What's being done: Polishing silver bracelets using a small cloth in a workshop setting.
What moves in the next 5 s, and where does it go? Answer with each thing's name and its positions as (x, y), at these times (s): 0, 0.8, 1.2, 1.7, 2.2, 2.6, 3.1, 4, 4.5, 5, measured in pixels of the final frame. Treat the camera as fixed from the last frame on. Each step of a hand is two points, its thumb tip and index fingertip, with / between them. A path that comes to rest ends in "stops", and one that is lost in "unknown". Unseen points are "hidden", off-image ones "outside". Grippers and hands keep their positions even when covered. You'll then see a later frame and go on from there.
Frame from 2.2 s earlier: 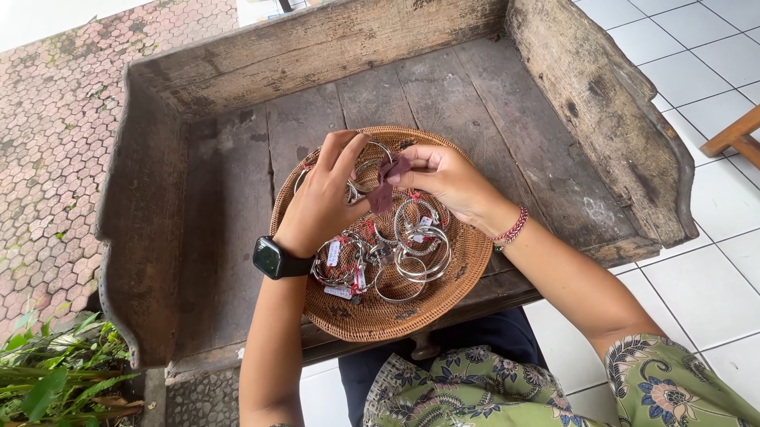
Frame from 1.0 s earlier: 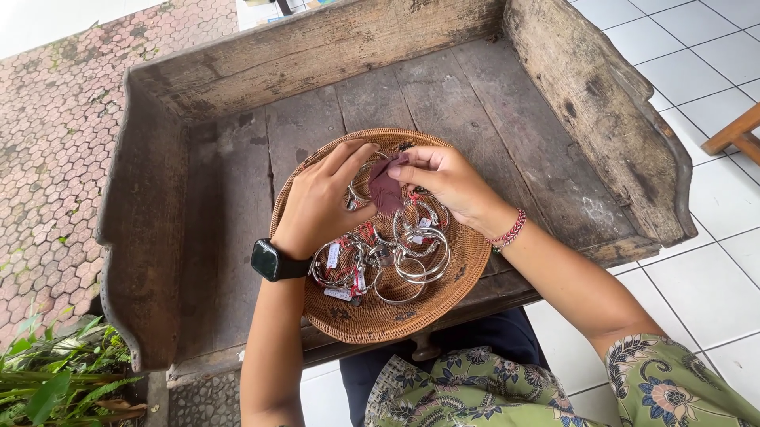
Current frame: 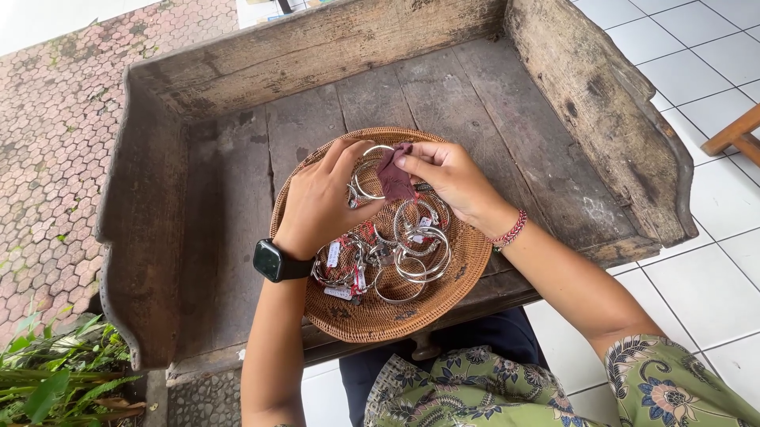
left hand: (382, 203)/(372, 146) (382, 204)/(378, 149) (372, 193)/(360, 137) (380, 212)/(387, 156) (375, 192)/(361, 134) (380, 208)/(377, 149) (374, 197)/(362, 142) (378, 209)/(378, 148) stops

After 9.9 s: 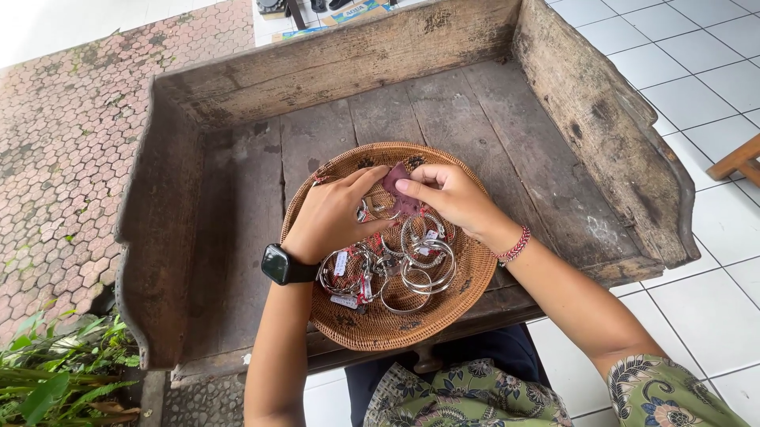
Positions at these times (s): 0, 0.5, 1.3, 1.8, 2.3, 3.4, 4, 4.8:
left hand: (386, 224)/(388, 168) (386, 221)/(384, 164) (388, 219)/(383, 170) (374, 199)/(378, 168) (364, 196)/(368, 194) (371, 184)/(377, 197) (375, 191)/(378, 205) (373, 189)/(374, 204)
right hand: (398, 185)/(399, 195) (397, 188)/(395, 193) (400, 181)/(399, 190) (390, 200)/(389, 206) (390, 197)/(388, 207) (400, 183)/(395, 180) (403, 178)/(393, 174) (397, 188)/(400, 195)

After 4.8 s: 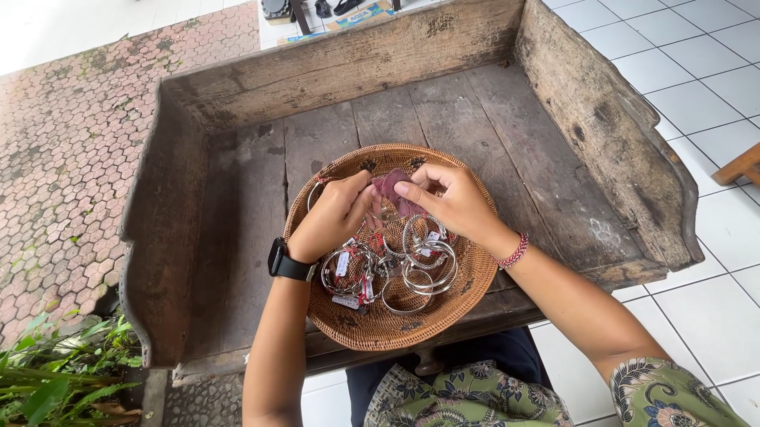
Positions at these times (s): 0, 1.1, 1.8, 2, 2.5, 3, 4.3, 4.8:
right hand: (398, 188)/(401, 195) (399, 187)/(391, 186) (400, 187)/(390, 177) (397, 191)/(392, 184) (406, 182)/(392, 173) (400, 183)/(395, 190) (393, 197)/(391, 190) (399, 179)/(403, 204)

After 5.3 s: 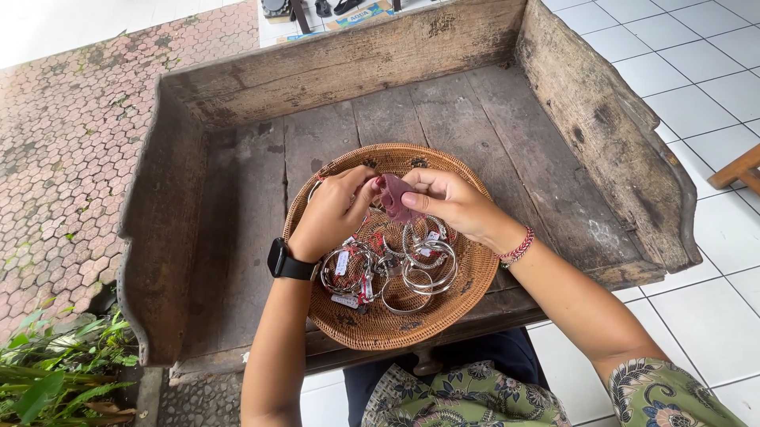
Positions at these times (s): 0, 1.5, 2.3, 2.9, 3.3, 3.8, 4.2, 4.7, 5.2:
left hand: (376, 179)/(378, 187) (392, 215)/(386, 158) (388, 211)/(380, 151) (392, 217)/(384, 159) (391, 221)/(388, 162) (393, 225)/(392, 164) (385, 217)/(380, 162) (387, 219)/(382, 159) (389, 220)/(384, 158)
right hand: (401, 195)/(391, 198) (395, 191)/(390, 197) (402, 190)/(415, 169) (396, 195)/(388, 196) (396, 206)/(402, 200) (397, 196)/(396, 203) (397, 204)/(392, 198) stops

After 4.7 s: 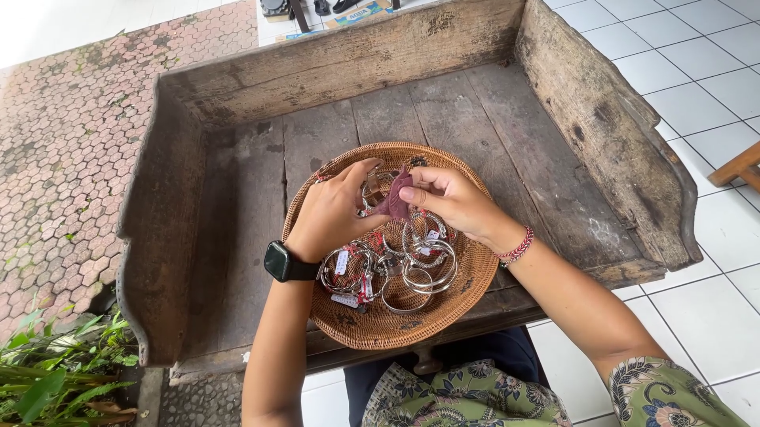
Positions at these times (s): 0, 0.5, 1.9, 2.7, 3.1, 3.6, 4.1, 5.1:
small maroon polishing cloth: (395, 196) (396, 199) (410, 179) (403, 172) (402, 174) (400, 179) (401, 185) (405, 175)
silver bangle bracelet: (379, 191) (377, 194) (391, 185) (384, 174) (384, 173) (383, 182) (386, 193) (385, 180)
left hand: (386, 219)/(381, 159) (388, 220)/(383, 157) (385, 199)/(377, 192) (382, 187)/(374, 184) (381, 189)/(385, 193) (372, 195)/(374, 194) (367, 209)/(360, 209) (385, 198)/(376, 191)
right hand: (398, 190)/(394, 196) (396, 195)/(393, 195) (411, 168)/(417, 185) (400, 183)/(403, 168) (399, 186)/(399, 175) (400, 191)/(402, 185) (397, 195)/(400, 188) (401, 180)/(398, 173)

